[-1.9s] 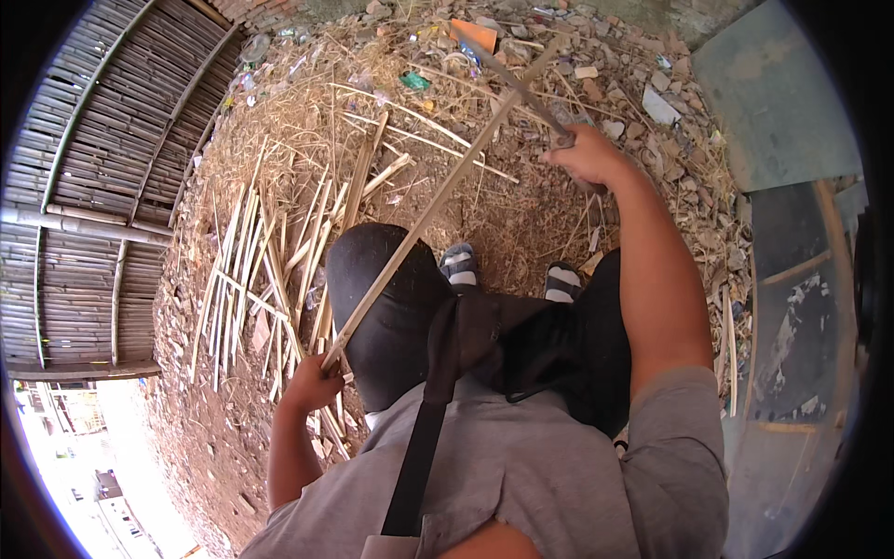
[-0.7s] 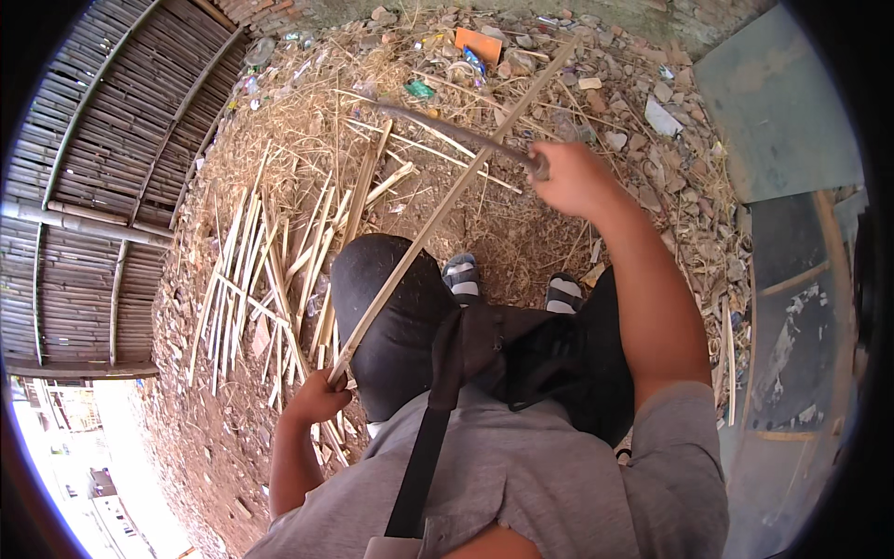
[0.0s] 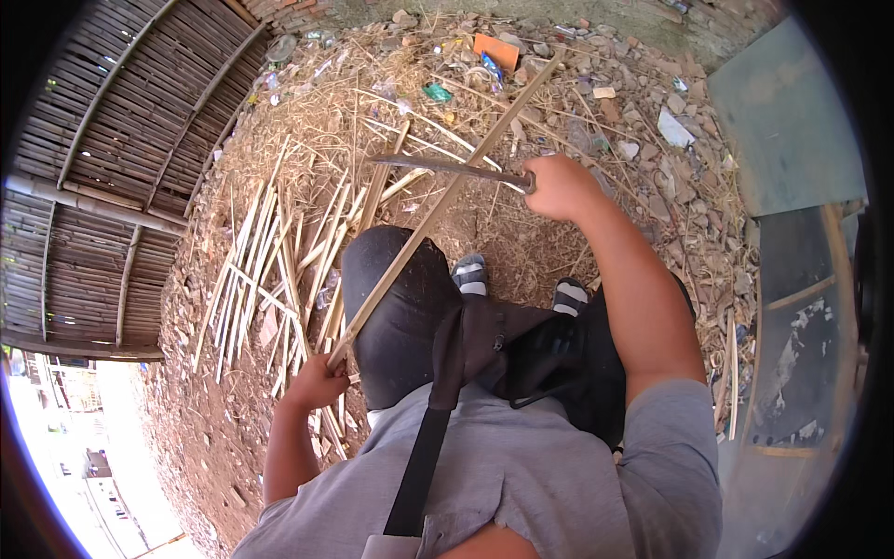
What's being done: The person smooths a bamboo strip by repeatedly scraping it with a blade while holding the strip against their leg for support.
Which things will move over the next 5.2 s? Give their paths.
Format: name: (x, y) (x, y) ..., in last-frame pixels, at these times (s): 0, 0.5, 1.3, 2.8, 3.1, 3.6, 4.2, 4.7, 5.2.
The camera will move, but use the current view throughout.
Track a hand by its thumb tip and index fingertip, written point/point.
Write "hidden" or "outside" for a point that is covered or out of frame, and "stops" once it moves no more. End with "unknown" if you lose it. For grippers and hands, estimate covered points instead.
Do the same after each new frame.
long pale bamboo strip: (436, 210) (444, 212) (451, 222) (453, 191) (457, 184) (452, 203) (458, 216) (458, 203) (455, 209)
machete with wooden handle: (461, 169) (506, 118) (458, 192) (441, 232) (446, 187) (444, 193) (476, 170) (519, 124) (461, 160)
left hand: (347, 381)/(337, 380) (342, 384)/(333, 382) (349, 382)/(332, 383) (362, 364)/(344, 358) (358, 356)/(350, 370) (356, 357)/(341, 371) (365, 353)/(346, 364) stops
right hand: (535, 197)/(533, 187) (555, 170)/(555, 158) (528, 217)/(538, 200) (511, 244)/(522, 226) (511, 222)/(517, 210) (519, 215)/(518, 203) (530, 208)/(526, 198) (554, 171)/(556, 158) (526, 206)/(525, 187)

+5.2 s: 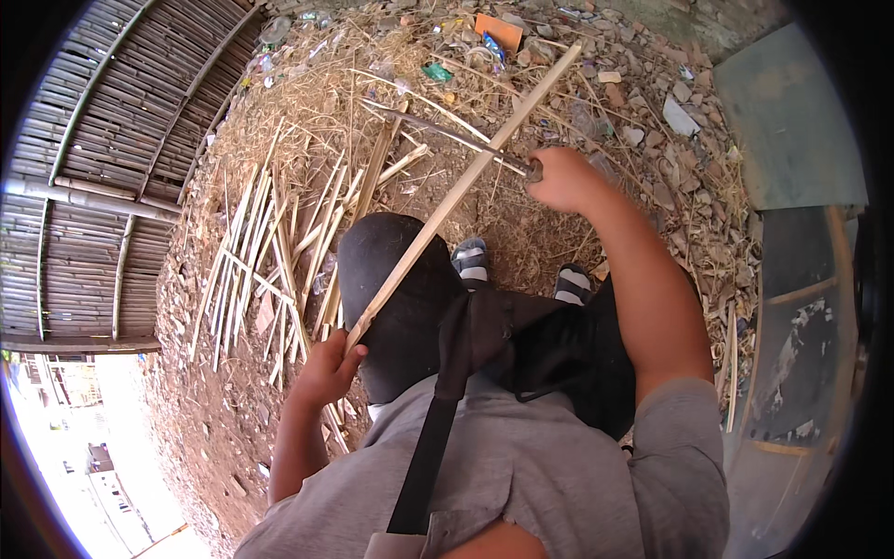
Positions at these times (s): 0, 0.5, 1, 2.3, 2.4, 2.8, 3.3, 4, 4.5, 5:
machete with wooden handle: (464, 141) (454, 154) (443, 166) (512, 96) (467, 135) (536, 93) (512, 101) (499, 127) (520, 101) (519, 109)
right hand: (533, 190)/(531, 171) (531, 193)/(526, 179) (523, 195)/(521, 181) (556, 161)/(556, 151) (532, 179)/(532, 166) (561, 154)/(564, 144) (554, 156)/(559, 148) (543, 173)/(548, 158) (561, 167)/(562, 156) (560, 173)/(563, 161)

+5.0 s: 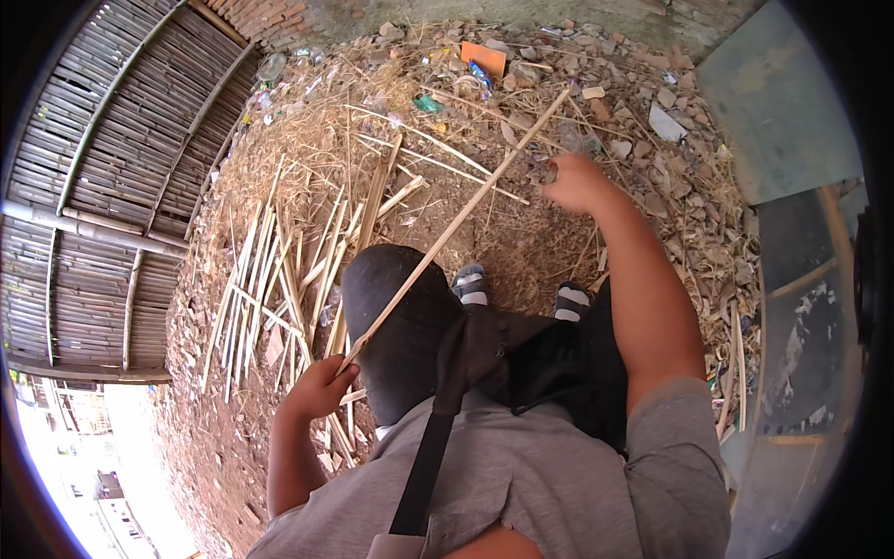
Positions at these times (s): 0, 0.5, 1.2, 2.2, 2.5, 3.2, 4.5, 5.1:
long pale bamboo strip: (454, 226) (454, 222) (458, 233) (448, 262) (448, 252) (449, 247) (445, 235) (443, 241)
machete with wooden handle: (500, 137) (517, 132) (460, 210) (583, 127) (499, 182) (517, 149) (488, 171) (541, 154)
left hand: (355, 369)/(345, 380) (356, 369)/(351, 381) (349, 375)/(344, 377) (330, 392)/(323, 397) (331, 395)/(327, 398) (336, 392)/(330, 395) (344, 394)/(336, 396) (336, 393)/(329, 387)
right hand: (544, 195)/(547, 182) (551, 194)/(563, 172) (534, 225)/(539, 206) (592, 172)/(604, 158) (555, 216)/(555, 189) (560, 203)/(568, 191) (539, 218)/(549, 209) (566, 204)/(572, 194)

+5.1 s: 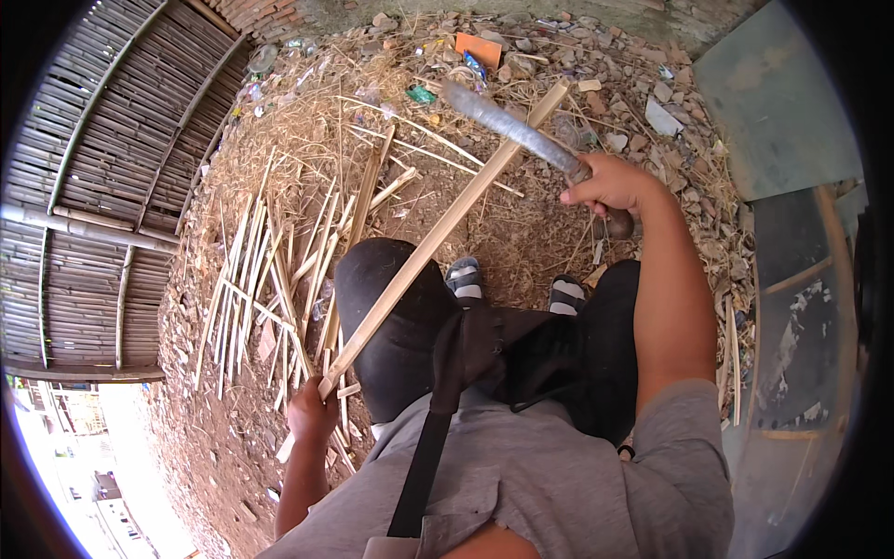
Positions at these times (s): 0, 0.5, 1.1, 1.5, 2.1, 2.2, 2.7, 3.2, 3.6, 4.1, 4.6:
long pale bamboo strip: (439, 233) (433, 226) (426, 225) (428, 220) (417, 220) (414, 221) (416, 221) (419, 221) (420, 224) (415, 227) (411, 230)
machete with wooden handle: (541, 145) (508, 153) (479, 182) (502, 158) (458, 165) (434, 215) (463, 181) (496, 147) (531, 115) (504, 133) (447, 194)
left hand: (330, 389)/(323, 383) (335, 389)/(327, 384) (338, 387)/(328, 388) (341, 386)/(330, 387) (339, 401)/(337, 400) stops
right hand: (566, 197)/(572, 187) (541, 208)/(558, 200) (523, 232)/(537, 221) (530, 219)/(544, 211) (523, 203)/(526, 184) (512, 221)/(512, 199) (511, 220)/(521, 207) (520, 207)/(527, 200) (542, 182)/(552, 179) (534, 190)/(542, 186) (503, 237)/(510, 220)

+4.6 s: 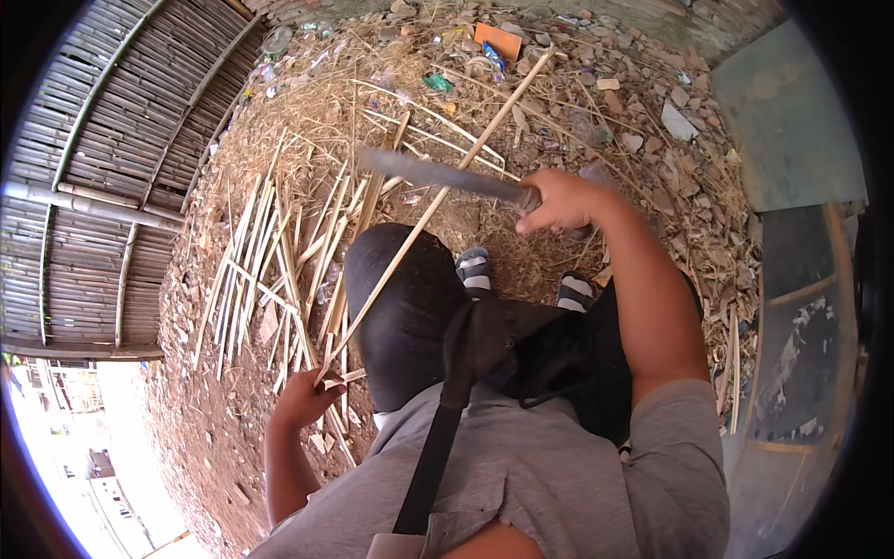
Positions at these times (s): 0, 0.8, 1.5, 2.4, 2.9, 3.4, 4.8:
long pale bamboo strip: (427, 215) (431, 229) (445, 227) (445, 217) (441, 222) (434, 211) (433, 207)
machete with wooden handle: (468, 182) (568, 110) (520, 149) (526, 142) (477, 187) (490, 164) (446, 204)
left hand: (341, 391)/(339, 386) (339, 377)/(332, 372) (333, 370)/(324, 366) (329, 365)/(322, 362) (329, 368)/(323, 363) (339, 374)/(333, 369) (342, 373)/(335, 364)
right hand: (522, 229)/(530, 213) (566, 169)/(581, 166) (543, 208)/(553, 200) (551, 204)/(563, 196) (520, 239)/(527, 226) (513, 224)/(527, 218) (508, 233)/(511, 219)

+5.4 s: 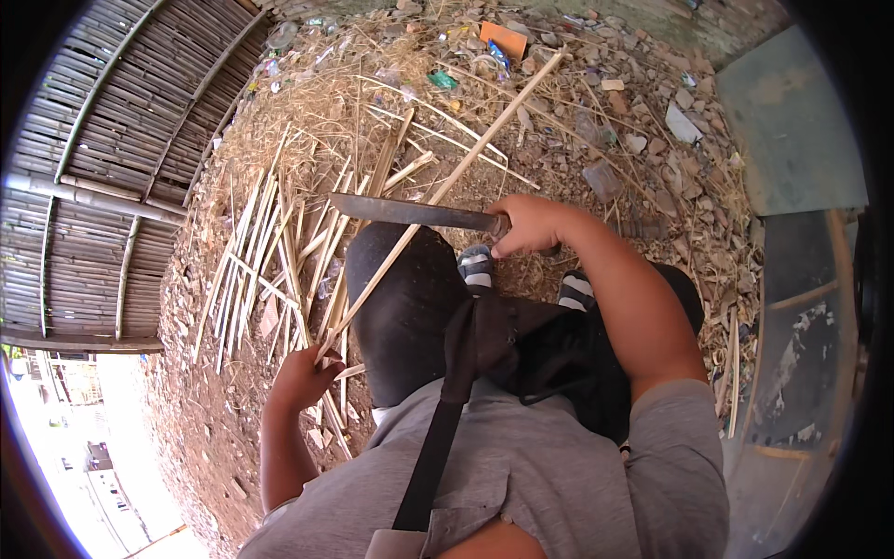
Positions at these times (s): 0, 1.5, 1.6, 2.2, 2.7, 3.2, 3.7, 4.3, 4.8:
long pale bamboo strip: (433, 203) (452, 201) (452, 200) (450, 211) (441, 216) (439, 213) (449, 205) stops
machete with wooden handle: (436, 215) (506, 136) (568, 107) (530, 138) (511, 149) (505, 159) (562, 125) (581, 108) (477, 175)
left hand: (342, 368)/(336, 361) (345, 359)/(331, 353) (347, 357)/(334, 351) (334, 354)/(323, 343) (329, 357)/(316, 347) (336, 360)/(323, 350) stops
right hand: (498, 248)/(502, 236) (526, 198)/(538, 188) (552, 171)/(567, 167) (553, 196)/(564, 188) (534, 205)/(544, 198) (525, 216)/(536, 208) (559, 175)/(574, 176) (561, 165)/(574, 164) (519, 224)/(524, 212)

